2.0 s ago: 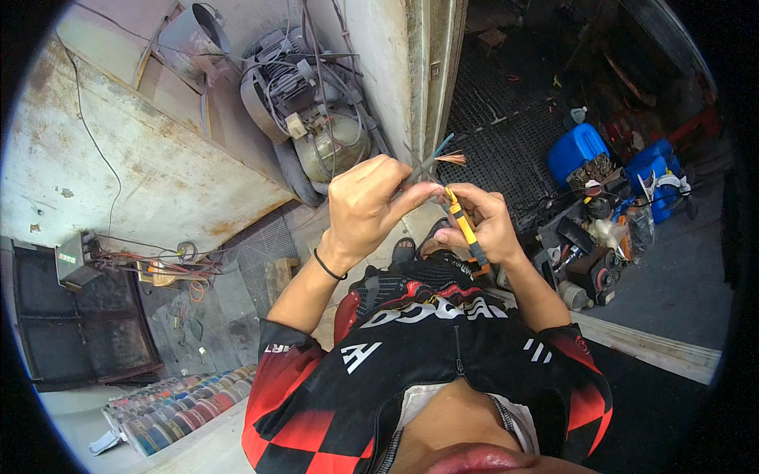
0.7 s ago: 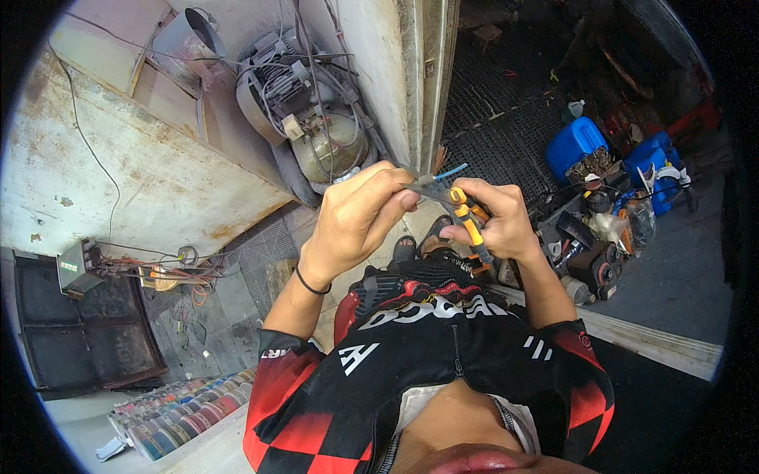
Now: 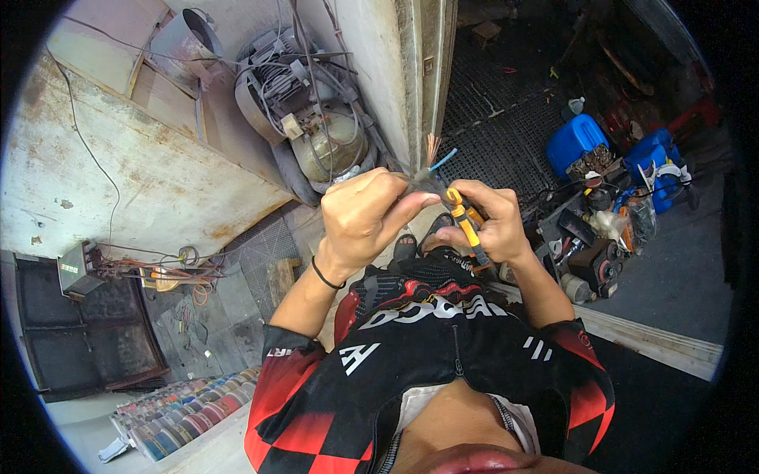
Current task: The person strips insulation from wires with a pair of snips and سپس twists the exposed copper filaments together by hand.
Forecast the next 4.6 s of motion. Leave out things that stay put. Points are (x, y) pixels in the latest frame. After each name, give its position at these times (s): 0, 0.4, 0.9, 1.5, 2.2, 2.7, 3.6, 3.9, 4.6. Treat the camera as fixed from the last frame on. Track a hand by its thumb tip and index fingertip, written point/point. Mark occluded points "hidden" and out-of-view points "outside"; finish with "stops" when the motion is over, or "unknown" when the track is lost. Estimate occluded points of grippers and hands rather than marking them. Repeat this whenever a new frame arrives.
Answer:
yellow and black scissors: (452, 198) (448, 202) (448, 207) (454, 199) (452, 205) (455, 201) (450, 198) (446, 203) (524, 147)
thick grey cable with stripped copper end: (419, 177) (418, 173) (423, 177) (420, 176) (420, 187) (422, 187) (420, 176) (419, 177) (412, 158)
left hand: (432, 199)/(402, 197) (431, 193)/(402, 190) (414, 196)/(403, 185) (419, 197)/(398, 185) (411, 207)/(405, 207) (411, 214)/(399, 194) (426, 204)/(392, 194) (427, 198)/(386, 193) (409, 163)/(420, 172)
right hand: (439, 237)/(448, 188) (436, 247)/(440, 200) (440, 257)/(439, 209) (439, 239)/(451, 190) (437, 249)/(444, 198) (442, 240)/(453, 189) (432, 236)/(447, 192) (426, 245)/(437, 200) (496, 173)/(499, 148)

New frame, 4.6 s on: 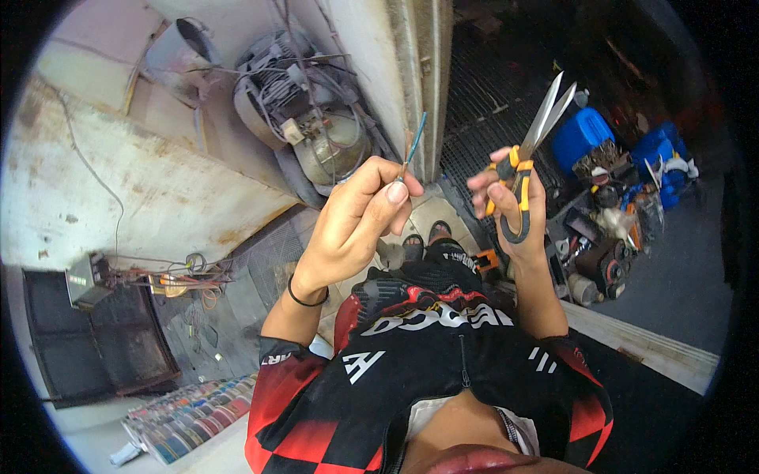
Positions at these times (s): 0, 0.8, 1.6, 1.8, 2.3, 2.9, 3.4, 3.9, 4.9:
yellow and black scissors: (522, 154) (578, 131) (496, 85) (462, 65) (403, 119) (404, 115) (405, 111) (399, 105) (392, 101)
thick grey cable with stripped copper end: (400, 177) (506, 159) (389, 80) (371, 76) (349, 62) (367, 59) (367, 54) (364, 51) (345, 62)
left hand: (396, 183)/(409, 190) (504, 159)/(502, 174) (384, 83)/(383, 79) (364, 80)/(370, 72) (345, 69)/(348, 61) (361, 72)/(360, 50) (358, 70)/(359, 46) (359, 65)/(353, 48) (362, 76)/(332, 60)
right hand: (492, 184)/(496, 156) (545, 134)/(555, 128) (455, 97)/(475, 86) (417, 82)/(440, 65) (372, 141)/(389, 108) (381, 137)/(397, 112) (382, 134)/(399, 110) (374, 128)/(390, 107) (366, 124)/(376, 107)

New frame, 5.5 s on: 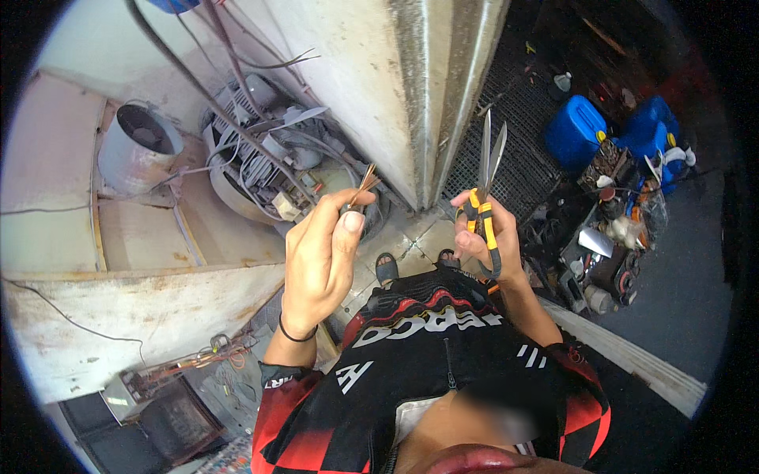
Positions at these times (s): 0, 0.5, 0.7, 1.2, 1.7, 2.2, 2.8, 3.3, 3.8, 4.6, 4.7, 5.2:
yellow and black scissors: (482, 197) (533, 209) (544, 223) (554, 252) (572, 267) stops
thick grey cable with stripped copper end: (351, 207) (417, 195) (458, 190) (484, 189) (503, 201) (536, 203) (476, 219) (420, 229) (393, 237) (373, 246) (373, 248) (357, 252)
left hand: (357, 212)/(362, 197) (407, 191)/(424, 193) (443, 185)/(461, 191) (484, 192)/(481, 188) (501, 206)/(499, 199) (533, 205)/(531, 196) (473, 208)/(474, 202) (404, 220)/(408, 209) (368, 229)/(369, 223) (358, 243)/(354, 232) (355, 242)/(351, 235) (347, 238)/(341, 233)
right hand: (455, 235)/(457, 201) (510, 221)/(518, 205) (523, 233)/(532, 221) (542, 268)/(553, 260) (569, 275)/(570, 275) (535, 228)/(530, 213) (462, 238)/(467, 242) (410, 252)/(412, 255) (385, 261)/(386, 261) (376, 236)/(374, 216) (377, 232)/(375, 219) (361, 231)/(361, 211)

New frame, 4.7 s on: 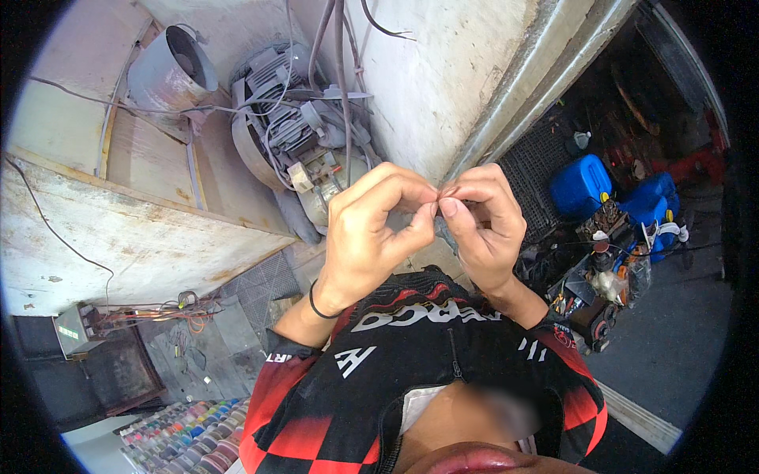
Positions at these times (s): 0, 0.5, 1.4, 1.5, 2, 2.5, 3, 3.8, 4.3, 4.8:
thick grey cable with stripped copper end: (440, 216) (425, 215) (422, 224) (422, 223) (423, 210) (410, 210) (409, 206) (479, 210) (501, 199) (471, 187)
thin purplish two-core wire: (383, 30) (383, 30) (383, 30) (383, 30) (383, 30) (383, 30) (383, 30) (393, 35) (405, 135) (421, 39)
left hand: (424, 206)/(425, 198) (417, 201)/(413, 195) (410, 206)/(408, 201) (411, 207)/(407, 203) (411, 203)/(405, 183) (403, 195)/(397, 187) (398, 196)/(396, 186) (401, 35)/(397, 38) (402, 140)/(390, 126) (438, 195)/(439, 173)
right hand: (448, 203)/(449, 190) (439, 196)/(442, 178) (427, 212)/(429, 188) (428, 208)/(429, 189) (437, 191)/(431, 186) (421, 203)/(419, 194) (421, 195)/(418, 190) (494, 197)/(487, 191) (517, 179)/(511, 173) (499, 180)/(494, 174)

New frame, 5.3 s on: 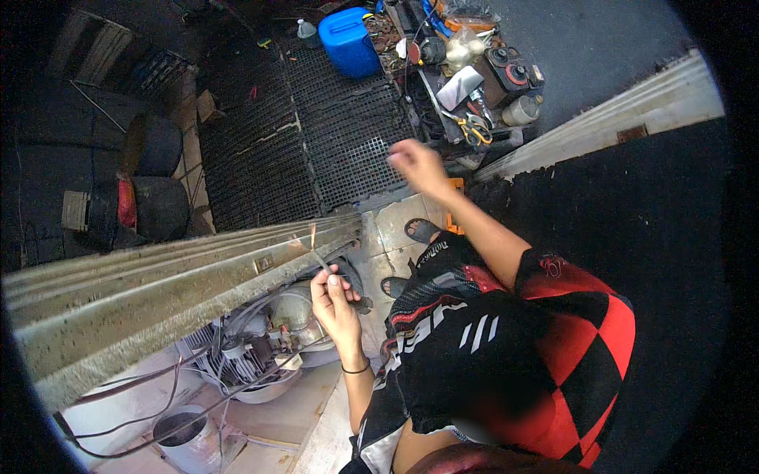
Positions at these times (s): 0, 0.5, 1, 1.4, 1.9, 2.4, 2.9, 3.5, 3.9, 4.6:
yellow and black scissors: (466, 126) (476, 121) (490, 123) (405, 198) (262, 340) (248, 342) (232, 359) (257, 363) (257, 367) (244, 380)
thick grey cable with stripped copper end: (323, 263) (284, 360) (167, 368) (181, 408) (204, 456) (206, 465) (206, 463) (204, 454) (206, 450) (207, 442)
thin purplish two-core wire: (172, 391) (172, 391) (153, 380) (172, 405) (189, 463) outside outside (190, 470) (187, 466) (185, 454)
left hand: (330, 280)/(333, 272) (274, 343)/(274, 344) (170, 367)/(156, 367) (181, 386)/(166, 383) (201, 428)/(184, 427) (205, 439)/(186, 437) (206, 436)/(187, 434) (200, 429)/(190, 430) (198, 424)/(190, 427) (198, 416)/(192, 420)
right hand: (396, 162)/(397, 152) (484, 129)/(480, 109) (488, 130)/(488, 127) (409, 216)/(399, 197) (288, 355)/(247, 328) (268, 353)/(230, 329) (255, 366)/(215, 347) (293, 387)/(257, 354) (295, 389)/(262, 357) (281, 401)/(252, 370)

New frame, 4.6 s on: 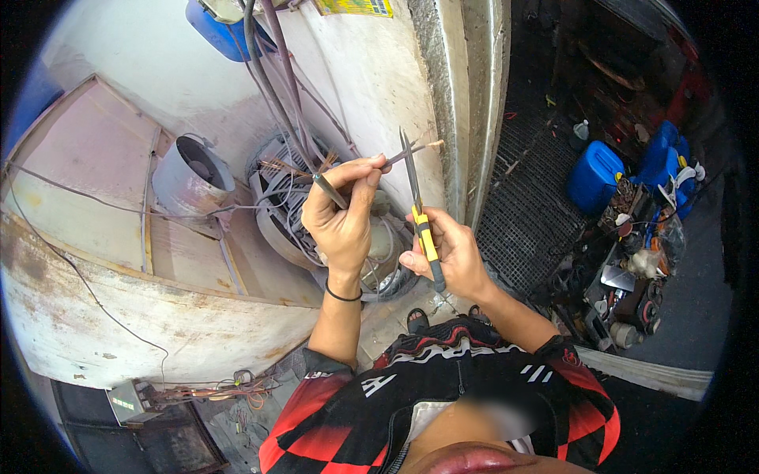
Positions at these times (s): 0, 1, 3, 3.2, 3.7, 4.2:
yellow and black scissors: (420, 213) (421, 193) (431, 183) (430, 181) stops
thick grey cable with stripped copper end: (328, 190) (362, 139) (372, 155) (379, 157) stops
thin purplish two-core wire: (396, 158) (401, 148) (398, 130) stops
left hand: (371, 172)/(365, 165) (390, 151)/(385, 148) (387, 148)/(385, 132) (389, 150)/(388, 131) (386, 148)/(384, 131) (394, 144)/(382, 140)
right hand: (402, 258)/(411, 218) (400, 234)/(421, 190) (406, 222)/(428, 174) stops

